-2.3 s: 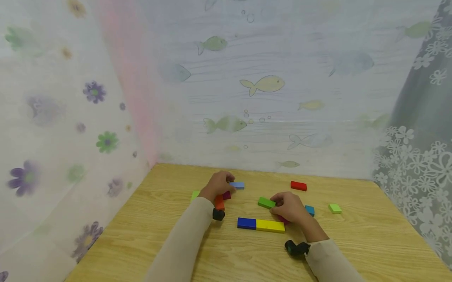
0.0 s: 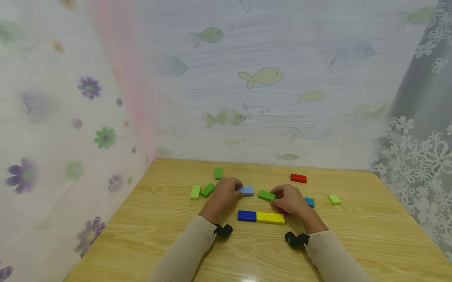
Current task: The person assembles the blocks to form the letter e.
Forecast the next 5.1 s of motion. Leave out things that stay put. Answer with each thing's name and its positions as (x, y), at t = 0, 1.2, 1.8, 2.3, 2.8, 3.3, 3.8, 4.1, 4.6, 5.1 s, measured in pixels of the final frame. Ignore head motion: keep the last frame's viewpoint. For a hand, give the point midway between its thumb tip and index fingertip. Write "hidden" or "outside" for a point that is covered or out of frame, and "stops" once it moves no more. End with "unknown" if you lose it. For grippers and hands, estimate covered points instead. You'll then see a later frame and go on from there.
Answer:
left hand: (241, 190) (244, 192) (245, 192) (245, 192) (244, 191) (240, 187) (228, 181) (220, 181) (219, 191) (220, 192)

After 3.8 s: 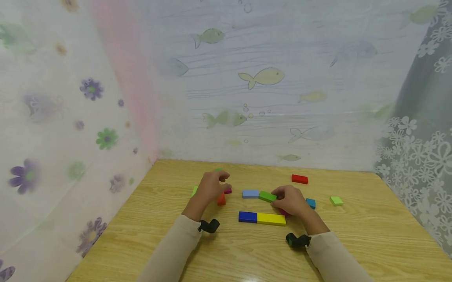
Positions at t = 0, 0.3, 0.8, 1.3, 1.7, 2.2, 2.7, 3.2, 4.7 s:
orange block: (222, 198) (222, 198) (222, 198) (221, 197) (221, 198) (219, 196) (222, 193) (228, 192) (236, 197)
left hand: (229, 181) (221, 182) (220, 191) (220, 192) (217, 196) (215, 196) (220, 194) (226, 193) (232, 200)

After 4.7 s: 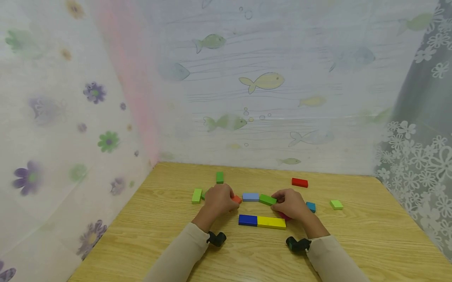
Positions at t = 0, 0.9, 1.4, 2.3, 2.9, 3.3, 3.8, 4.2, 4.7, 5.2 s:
left hand: (233, 203) (234, 205) (233, 205) (234, 203) (234, 202) (234, 201) (225, 184) (225, 187) (228, 194) (227, 194)

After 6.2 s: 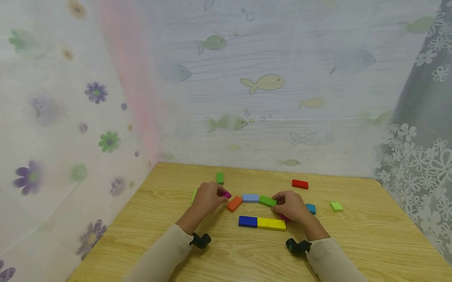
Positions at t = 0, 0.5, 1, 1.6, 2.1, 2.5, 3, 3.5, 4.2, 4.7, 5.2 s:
small magenta block: (227, 195) (229, 202) (232, 208) (234, 216) (234, 218) stops
left hand: (226, 197) (228, 205) (230, 211) (231, 221) (232, 222) (230, 217) (230, 219) (230, 219) (230, 219) (231, 219) (226, 211)

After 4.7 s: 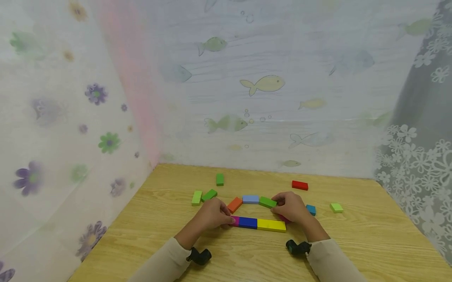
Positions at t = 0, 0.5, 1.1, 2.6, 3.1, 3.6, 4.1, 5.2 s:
green block: (209, 195) (209, 195) (209, 195) (211, 195) (212, 195) (215, 195) (219, 202) (224, 215)
left hand: (231, 220) (226, 212) (213, 191) (211, 195) (212, 195) (214, 197) (218, 203) (224, 215)

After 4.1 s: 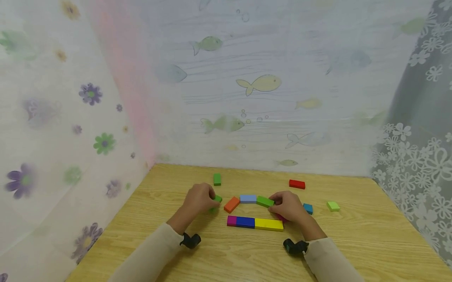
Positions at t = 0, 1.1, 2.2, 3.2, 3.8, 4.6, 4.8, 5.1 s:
green block: (216, 202) (222, 215) (221, 215) stops
left hand: (215, 203) (221, 215) (221, 213) (223, 215) (223, 215) (222, 214) (221, 211) (218, 205)

